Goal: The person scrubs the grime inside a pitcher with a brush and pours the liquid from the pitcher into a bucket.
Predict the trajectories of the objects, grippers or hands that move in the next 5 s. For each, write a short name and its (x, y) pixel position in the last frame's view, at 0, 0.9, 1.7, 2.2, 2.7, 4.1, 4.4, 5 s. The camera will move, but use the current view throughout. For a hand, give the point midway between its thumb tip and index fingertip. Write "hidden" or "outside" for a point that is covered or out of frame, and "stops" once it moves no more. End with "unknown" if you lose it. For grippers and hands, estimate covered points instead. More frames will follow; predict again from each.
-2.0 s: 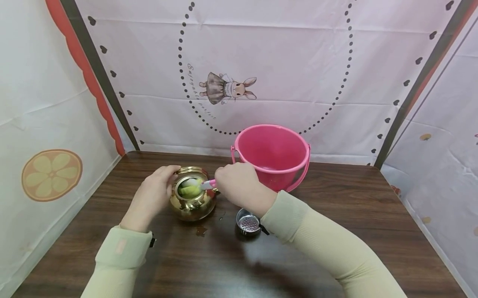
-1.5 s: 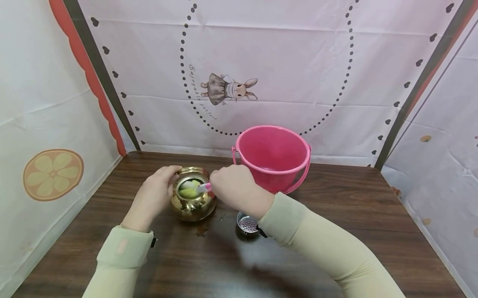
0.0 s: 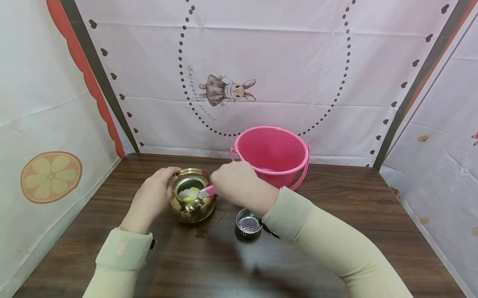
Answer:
right hand: (215, 184) (216, 178) (215, 181) (209, 186) (204, 189) (213, 185) (212, 185) (217, 183)

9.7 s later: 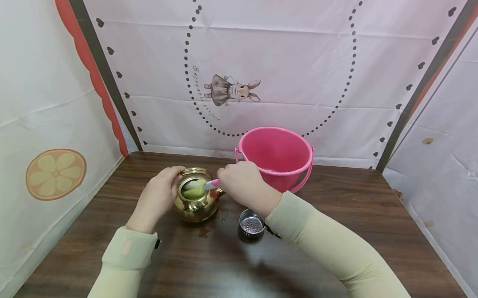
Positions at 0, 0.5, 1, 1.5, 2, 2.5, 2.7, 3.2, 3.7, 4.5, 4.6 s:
yellow sponge brush with pink handle: (211, 185) (208, 187) (206, 188) (207, 188) (210, 185) (211, 186) (212, 186) (214, 187) (218, 191) (219, 202) (221, 205)
right hand: (216, 182) (214, 184) (213, 185) (214, 183) (219, 180) (222, 181) (224, 182) (225, 185) (228, 191) (238, 215) (237, 218)

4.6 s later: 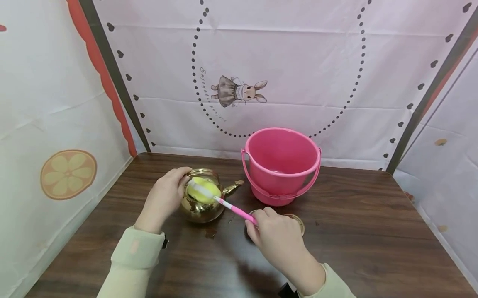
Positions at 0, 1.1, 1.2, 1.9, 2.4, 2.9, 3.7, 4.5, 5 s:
yellow sponge brush with pink handle: (228, 205) (237, 217) (238, 219) (244, 230) (253, 234) (263, 235) (284, 225) (309, 217) (324, 215)
right hand: (244, 219) (251, 245) (251, 247) (259, 259) (264, 263) (273, 262) (290, 257) (312, 251) (324, 249)

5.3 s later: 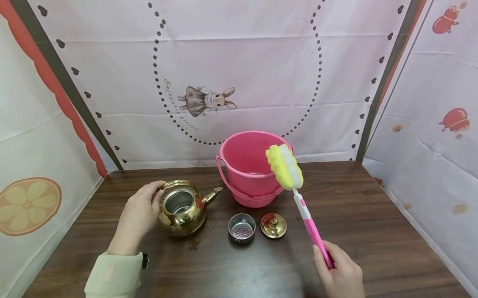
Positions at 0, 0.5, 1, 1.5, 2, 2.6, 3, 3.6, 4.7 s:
yellow sponge brush with pink handle: (305, 212) (318, 214) (327, 214) (326, 218) (323, 222) (320, 220) (315, 224) (313, 227) (311, 229)
right hand: (307, 244) (318, 243) (325, 245) (326, 244) (326, 243) (323, 236) (317, 243) (313, 250) (301, 234)

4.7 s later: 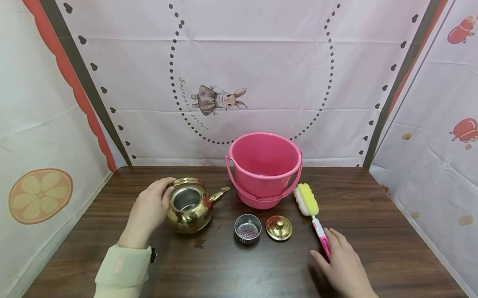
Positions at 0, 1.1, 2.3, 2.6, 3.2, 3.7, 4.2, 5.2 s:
right hand: (307, 237) (283, 229) (260, 224) (254, 224) (240, 221) (231, 218) (224, 213) (203, 204)

